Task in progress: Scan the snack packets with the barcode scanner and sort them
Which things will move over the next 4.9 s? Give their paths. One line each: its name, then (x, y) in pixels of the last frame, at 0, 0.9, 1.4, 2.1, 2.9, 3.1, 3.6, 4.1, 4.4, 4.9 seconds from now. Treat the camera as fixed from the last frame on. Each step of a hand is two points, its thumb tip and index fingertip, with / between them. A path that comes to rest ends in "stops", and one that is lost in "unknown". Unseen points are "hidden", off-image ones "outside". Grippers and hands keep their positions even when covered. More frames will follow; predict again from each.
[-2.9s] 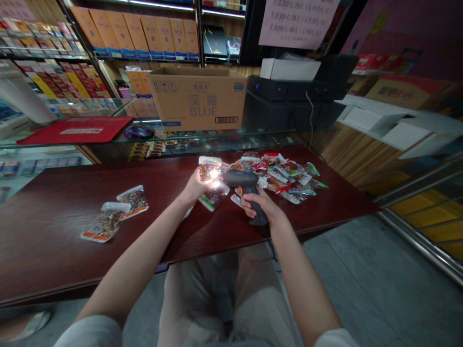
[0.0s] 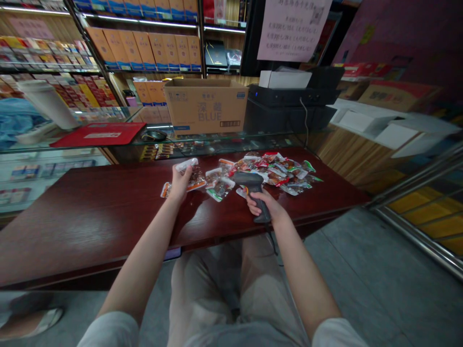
large clear snack packet with orange edge: (189, 171) (203, 177) (207, 183) (204, 182) hidden hidden hidden hidden hidden hidden
large clear snack packet with orange edge: (167, 190) (167, 190) (167, 190) (184, 174) (196, 170) stops
left hand: (191, 165)/(185, 165) (208, 175)/(201, 162) (207, 177)/(203, 170) (188, 172)/(179, 172) (196, 172)/(194, 164) (198, 173)/(196, 166) (200, 173)/(198, 167) (196, 172)/(195, 165) stops

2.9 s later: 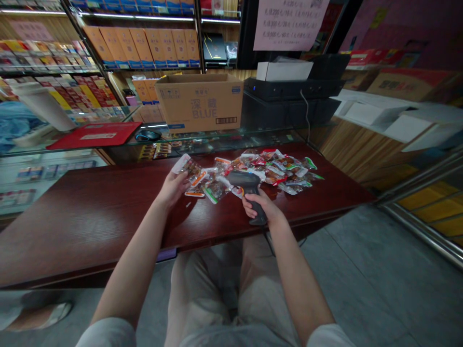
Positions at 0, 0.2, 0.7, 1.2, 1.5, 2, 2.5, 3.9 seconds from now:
large clear snack packet with orange edge: (189, 171) (190, 171) (193, 172) (189, 171) (189, 171) (190, 173) (191, 174) (198, 181)
left hand: (189, 172)/(187, 164) (191, 173)/(190, 166) (193, 174)/(192, 167) (189, 172)/(188, 165) (187, 172)/(188, 165) (188, 172)/(190, 167) (189, 172)/(190, 168) (198, 177)/(195, 175)

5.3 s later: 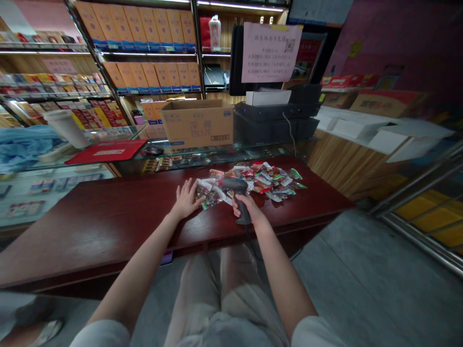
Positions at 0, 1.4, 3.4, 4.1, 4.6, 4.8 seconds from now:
black barcode scanner: (238, 193) (194, 193) (212, 180) (208, 187) (180, 192) (178, 189)
heap of assorted snack packets: (258, 182) (258, 182) (247, 180) (229, 188) (207, 192) (206, 191)
left hand: (203, 198)/(197, 182) (194, 193)/(198, 193) (210, 178)/(213, 177) (208, 184)/(209, 183) (180, 190)/(183, 193) (178, 188)/(179, 194)
right hand: (236, 196)/(235, 197) (196, 208)/(197, 200) (270, 163)/(270, 161) (244, 171)/(244, 171) (223, 174)/(225, 172) (248, 169)/(247, 164)

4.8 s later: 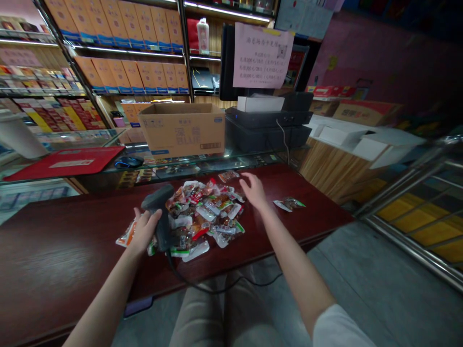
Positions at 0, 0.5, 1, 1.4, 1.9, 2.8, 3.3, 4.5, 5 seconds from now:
black barcode scanner: (160, 210) (190, 192) (193, 194) (193, 194) (180, 200) (191, 189) (196, 198) (205, 206) (190, 202)
heap of assorted snack packets: (194, 217) (194, 217) (194, 217) (194, 217) (178, 224) (149, 225) stops
small green-edged snack packet: (289, 203) (280, 202) (246, 178) hidden hidden (230, 182) (243, 181) (238, 185) (270, 183)
small orange-edged snack packet: (228, 175) (228, 175) (228, 175) (223, 175) (212, 176) (207, 176) (201, 177) stops
left hand: (159, 210)/(161, 216) (192, 190)/(197, 201) (194, 190)/(202, 199) (197, 191)/(200, 202) (183, 195)/(184, 204) (194, 186)/(195, 196) (200, 194)/(205, 199) (207, 200)/(210, 214) (188, 199)/(204, 199)
right hand: (243, 182)/(241, 176) (277, 202)/(284, 194) (246, 178)/(249, 173) (225, 181)/(227, 175) (212, 187)/(215, 185) (227, 184)/(232, 179) (246, 189)/(250, 184) (240, 192)/(240, 183) (273, 187)/(276, 180)

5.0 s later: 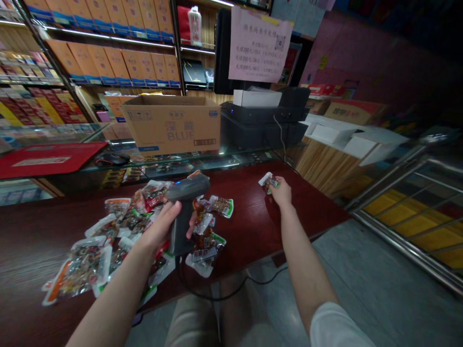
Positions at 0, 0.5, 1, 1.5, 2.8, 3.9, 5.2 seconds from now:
black barcode scanner: (184, 205) (184, 206) (188, 209) (200, 216) (180, 203) (183, 205) (171, 200)
small green-edged snack packet: (221, 205) (221, 206) (243, 182) (242, 186) (268, 185) stops
clear snack packet with brown filling: hidden hidden hidden hidden hidden (238, 185) (253, 199)
left hand: (182, 203)/(200, 202) (184, 200)/(198, 202) (191, 205)/(202, 211) (205, 213)/(204, 228) (182, 195)/(191, 205) (186, 198)/(192, 212) (171, 189)/(184, 202)
right hand: (270, 185)/(273, 178) (226, 203)/(228, 198) (244, 186)/(251, 181) (242, 184)/(243, 179) (217, 198)/(219, 198) (251, 174)/(253, 177) (255, 190)/(256, 184)

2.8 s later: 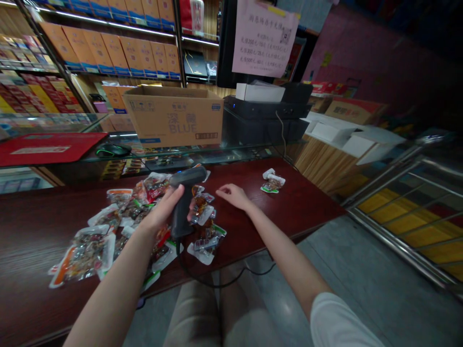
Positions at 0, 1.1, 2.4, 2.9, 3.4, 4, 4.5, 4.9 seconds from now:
black barcode scanner: (184, 194) (187, 196) (175, 191) (164, 185) (171, 189) (191, 199) (194, 198) (178, 189)
clear snack packet with brown filling: hidden (241, 177) (255, 191) stops
small orange-edged snack packet: (205, 174) (205, 174) (205, 174) (205, 174) (210, 176) (229, 169) (226, 175) (252, 170)
left hand: (186, 186)/(194, 196) (190, 189)/(195, 203) (176, 180)/(187, 193) (165, 174)/(173, 188) (173, 176)/(181, 194) (195, 191)/(197, 204) (198, 189)/(202, 200) (180, 179)/(191, 192)
right hand: (218, 191)/(220, 192) (252, 168)/(254, 172) (256, 185)/(257, 179) (209, 181)/(211, 174) (215, 185)/(220, 174) (233, 181)/(237, 170) (228, 190)/(230, 177) (253, 178)/(257, 169)

